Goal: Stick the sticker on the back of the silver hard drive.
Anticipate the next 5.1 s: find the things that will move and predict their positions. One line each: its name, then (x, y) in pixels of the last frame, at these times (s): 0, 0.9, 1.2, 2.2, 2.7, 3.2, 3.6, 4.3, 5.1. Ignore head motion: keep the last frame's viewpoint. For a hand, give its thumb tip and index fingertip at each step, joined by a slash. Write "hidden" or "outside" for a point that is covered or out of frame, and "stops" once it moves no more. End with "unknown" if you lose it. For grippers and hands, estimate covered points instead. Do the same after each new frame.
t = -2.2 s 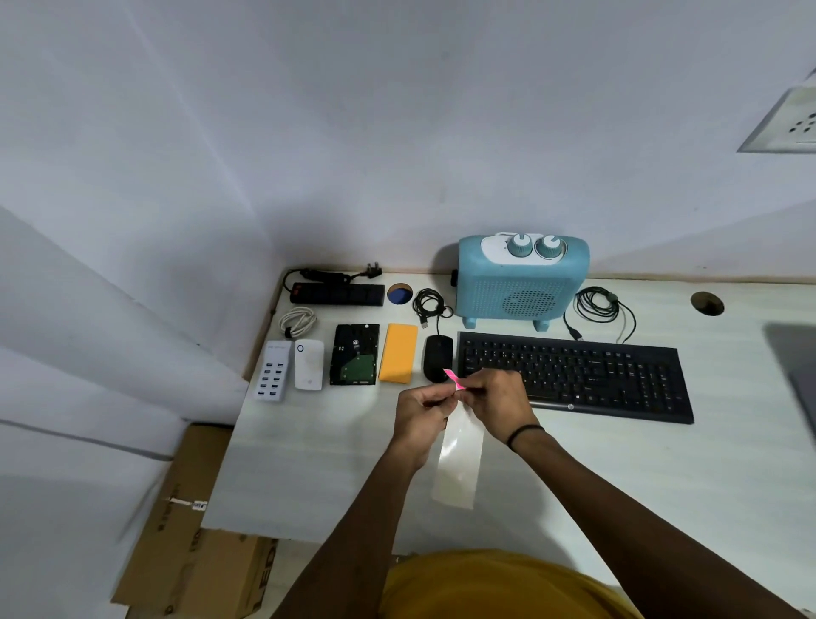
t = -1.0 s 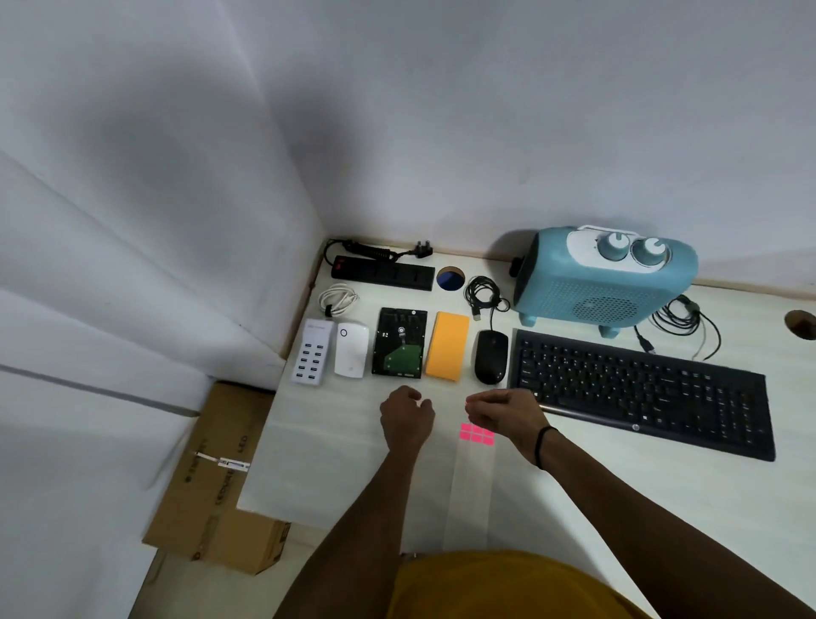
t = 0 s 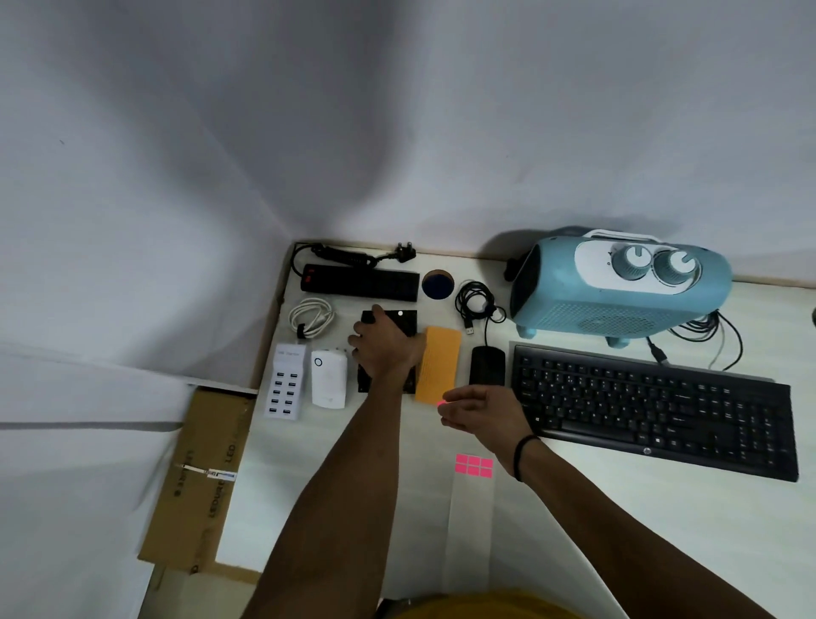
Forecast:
silver hard drive: (386, 351) (464, 429) (451, 413) (483, 380) (472, 376) (408, 412) (395, 354) (396, 358) (389, 362)
pink sticker: (442, 403) (491, 462) (495, 479) (507, 438) (491, 430) (420, 450) (390, 388) stops
left hand: (423, 336)/(379, 312) (422, 388)/(471, 380) (409, 377)/(459, 373) (493, 414)/(464, 344) (477, 431)/(436, 338) (391, 431)/(383, 397) (371, 356)/(373, 344) (379, 352)/(367, 342) (436, 420)/(442, 396)
right hand: (443, 410)/(446, 401) (495, 460)/(488, 461) (492, 477)/(511, 448) (516, 432)/(510, 413) (497, 432)/(491, 415) (429, 449)/(437, 432) (394, 393)/(407, 391) (402, 382)/(419, 380) (470, 430)/(454, 404)

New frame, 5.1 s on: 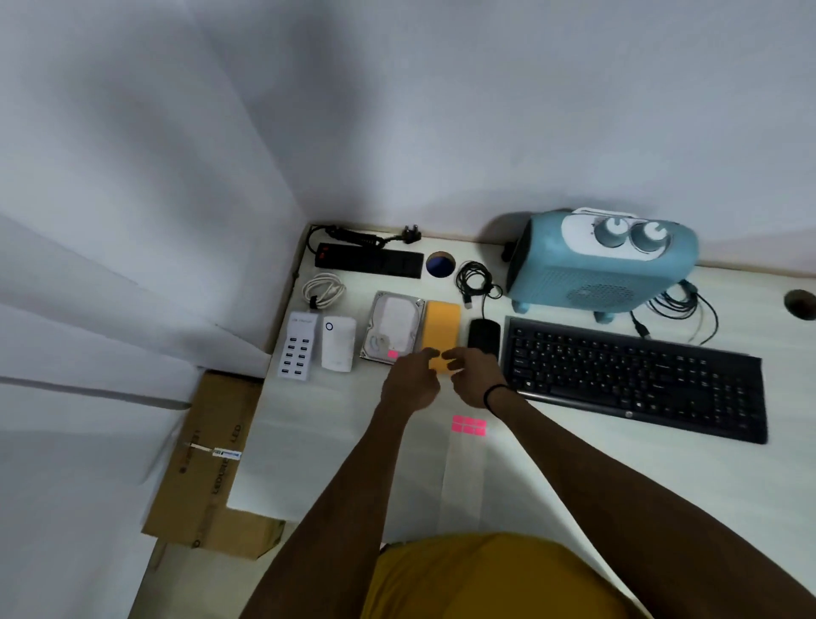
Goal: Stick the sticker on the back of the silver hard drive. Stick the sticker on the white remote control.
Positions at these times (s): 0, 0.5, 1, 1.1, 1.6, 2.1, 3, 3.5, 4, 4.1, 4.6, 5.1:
translucent sticker backing sheet: (464, 475) (464, 475) (464, 486) (465, 481) (493, 463) (468, 459) (452, 476) (454, 468) stops
white remote control: (338, 343) (338, 343) (338, 343) (338, 343) (338, 343) (338, 343) (338, 343) (338, 343) (335, 336) (333, 334) (415, 370) (440, 381)
pink sticker: hidden hidden hidden hidden hidden (489, 413) (461, 422) (408, 369) (406, 353) (406, 352) (422, 353) (449, 359)
left hand: (432, 374)/(438, 356) (458, 434)/(444, 428) (481, 449)/(461, 441) (473, 446)/(457, 434) (480, 420)/(480, 405) (468, 427)/(471, 413) (416, 439)/(423, 439) (347, 349)/(324, 342) (355, 332)/(318, 320) (358, 326)/(320, 320) (426, 369)/(402, 346) (449, 385)/(421, 349)
right hand: (463, 382)/(449, 362) (487, 494)/(472, 454) (490, 495)/(473, 448) (484, 482)/(476, 446) (489, 409)/(484, 405) (491, 415)/(489, 414) (459, 420)/(463, 411) (408, 376)/(411, 370) (407, 359)/(409, 351) (408, 357)/(410, 350) (429, 355)/(423, 350) (449, 358)/(475, 338)

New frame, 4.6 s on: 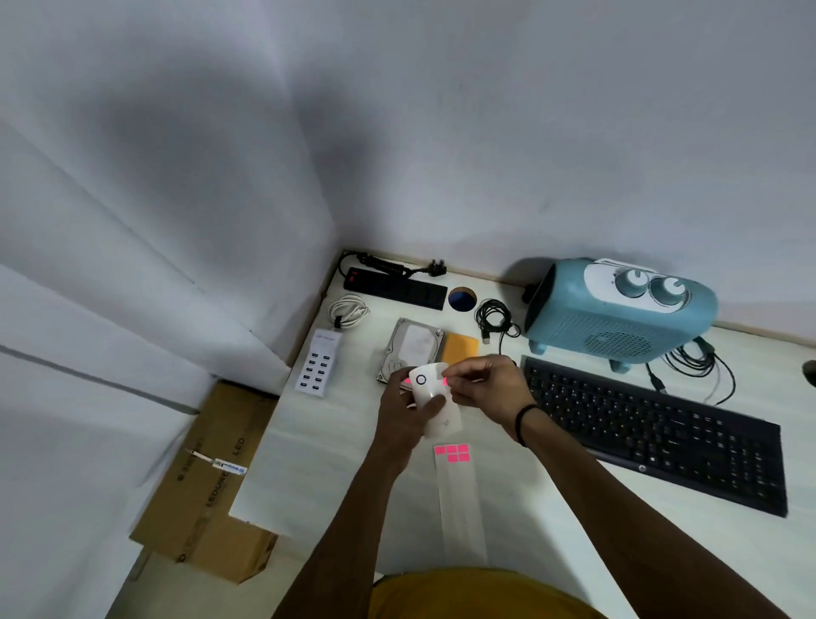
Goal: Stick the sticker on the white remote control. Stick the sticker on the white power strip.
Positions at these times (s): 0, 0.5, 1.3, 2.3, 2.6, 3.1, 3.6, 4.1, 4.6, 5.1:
translucent sticker backing sheet: (459, 504) (459, 504) (459, 504) (459, 504) (459, 504) (459, 504) (459, 504) (467, 524) (485, 502) (509, 514)
white remote control: (435, 398) (459, 409) (455, 402) (351, 366) (360, 348) stops
pink sticker: (445, 382) (470, 386) (465, 377) (359, 359) (368, 342) stops
left hand: (446, 398)/(424, 374) (468, 415)/(444, 377) (462, 408)/(444, 371) (373, 367)/(340, 353) (380, 354)/(349, 333) (379, 350)/(339, 328) (438, 443)/(440, 429) (442, 477)/(432, 451) (467, 459)/(464, 459) (486, 476)/(491, 481)
right hand: (451, 384)/(446, 379) (472, 389)/(499, 371) (475, 381)/(476, 380) (382, 362)/(375, 362) (391, 358)/(386, 355) (393, 357)/(393, 353) (470, 464)/(460, 450) (467, 535)/(470, 491) (478, 467)/(475, 463) (503, 476)/(500, 475)

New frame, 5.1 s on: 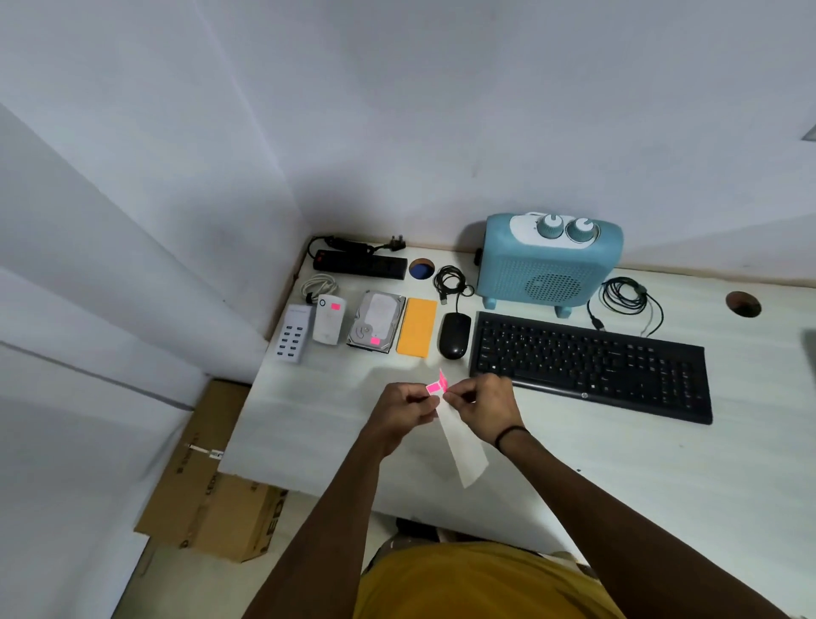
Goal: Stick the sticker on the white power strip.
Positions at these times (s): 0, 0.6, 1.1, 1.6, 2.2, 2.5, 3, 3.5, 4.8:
translucent sticker backing sheet: (459, 434) (446, 428) (424, 443) (425, 437) stops
white USB power strip: (292, 333) (292, 333) (292, 333) (294, 326) (289, 317) (274, 309) (302, 322) (308, 330) (278, 343)
pink sticker: (445, 389) (439, 384) (403, 380) (371, 351) (337, 321) (320, 293) (291, 284) hidden hidden
left hand: (435, 401)/(440, 405) (418, 397)/(422, 401) (378, 402)/(379, 407) (303, 338)/(291, 324) (286, 307)/(286, 306) (258, 302)/(281, 299) (274, 316)/(309, 306) (281, 323)/(307, 306) (269, 345)/(269, 328)
right hand: (448, 396)/(445, 397) (442, 388)/(442, 393) (398, 379)/(402, 381) (350, 350)/(352, 349) (337, 324)/(340, 322) (323, 300)/(321, 294) (295, 286)/(297, 276) (297, 290)/(309, 285) (309, 277)/(308, 285)

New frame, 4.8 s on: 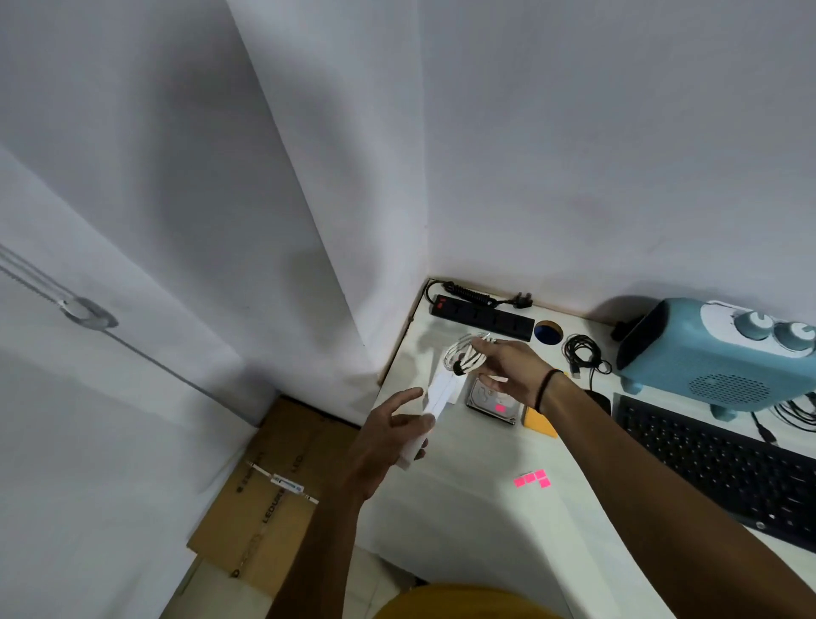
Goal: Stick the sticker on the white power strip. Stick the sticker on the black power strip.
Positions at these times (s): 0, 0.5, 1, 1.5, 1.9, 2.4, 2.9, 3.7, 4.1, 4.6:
translucent sticker backing sheet: (557, 534) (557, 534) (557, 534) (557, 534) (557, 534) (557, 534) (563, 535) (582, 461) (579, 490) (579, 507)
white USB power strip: (430, 411) (412, 374) (406, 386) (408, 380) (402, 386) stops
pink sticker: hidden hidden hidden hidden hidden hidden hidden (602, 437) (601, 449) (607, 456)
left hand: (432, 418)/(422, 393) (424, 387)/(402, 365) (419, 394)/(393, 370) (439, 388)/(414, 356) (524, 443)/(520, 415) (544, 560)/(555, 530) (547, 521)/(530, 484) (587, 455)/(594, 452) (580, 459)/(592, 456) (582, 472)/(594, 466)
right hand: (473, 343)/(469, 352) (432, 324)/(437, 321) (427, 324)/(428, 319) (456, 334)/(452, 321) (543, 421)/(545, 403) (565, 555)/(592, 513) (576, 529)/(574, 530) (594, 461)/(601, 444) (604, 457)/(604, 454) (607, 464)/(608, 465)

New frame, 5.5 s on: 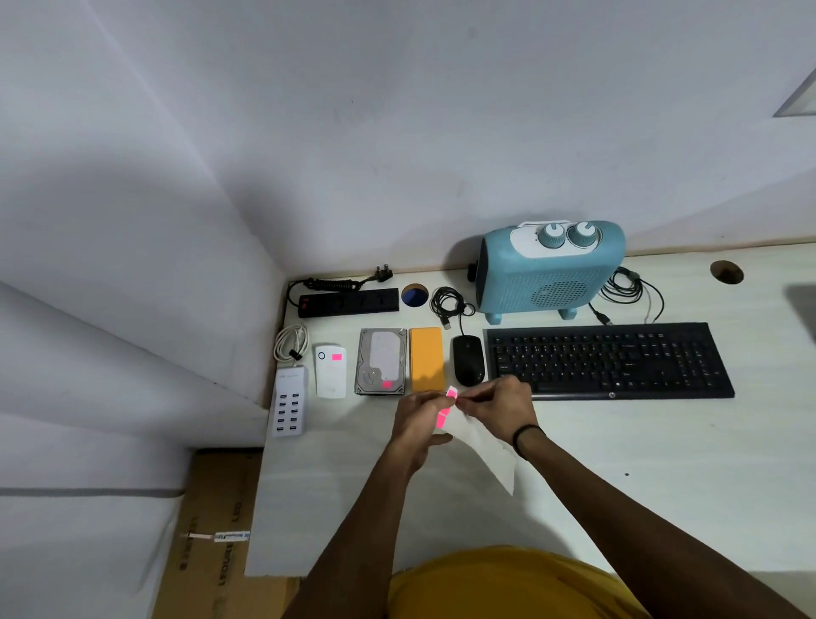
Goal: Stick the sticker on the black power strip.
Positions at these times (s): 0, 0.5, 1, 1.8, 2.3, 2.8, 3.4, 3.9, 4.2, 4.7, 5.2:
translucent sticker backing sheet: (478, 440) (461, 412) (464, 415) (473, 471) (459, 458) stops
black power strip: (348, 303) (348, 303) (348, 303) (348, 303) (348, 303) (351, 304) (354, 281) (355, 276) (387, 336) (391, 333) (403, 333)
pink sticker: (453, 394) (455, 388) (459, 391) (468, 411) (405, 328) (390, 298) (400, 271) (415, 235) (393, 264) (388, 259) hidden
left hand: (452, 399)/(454, 398) (455, 397)/(456, 389) (459, 402)/(461, 395) (424, 439)/(425, 449) (357, 331)/(357, 323) (338, 314)/(347, 280) (356, 300)/(359, 263) (357, 271)/(389, 245) (383, 321)/(432, 315) (390, 317)/(432, 303) (424, 345)/(439, 308)
right hand: (458, 404)/(459, 398) (462, 392)/(465, 389) (467, 393)/(468, 395) (467, 412)/(467, 416) (408, 331)/(408, 332) (392, 300)/(391, 300) (403, 286)/(402, 288) (416, 242)/(417, 235) (399, 271)/(394, 262) (387, 261)/(424, 233) (387, 258)/(428, 233)

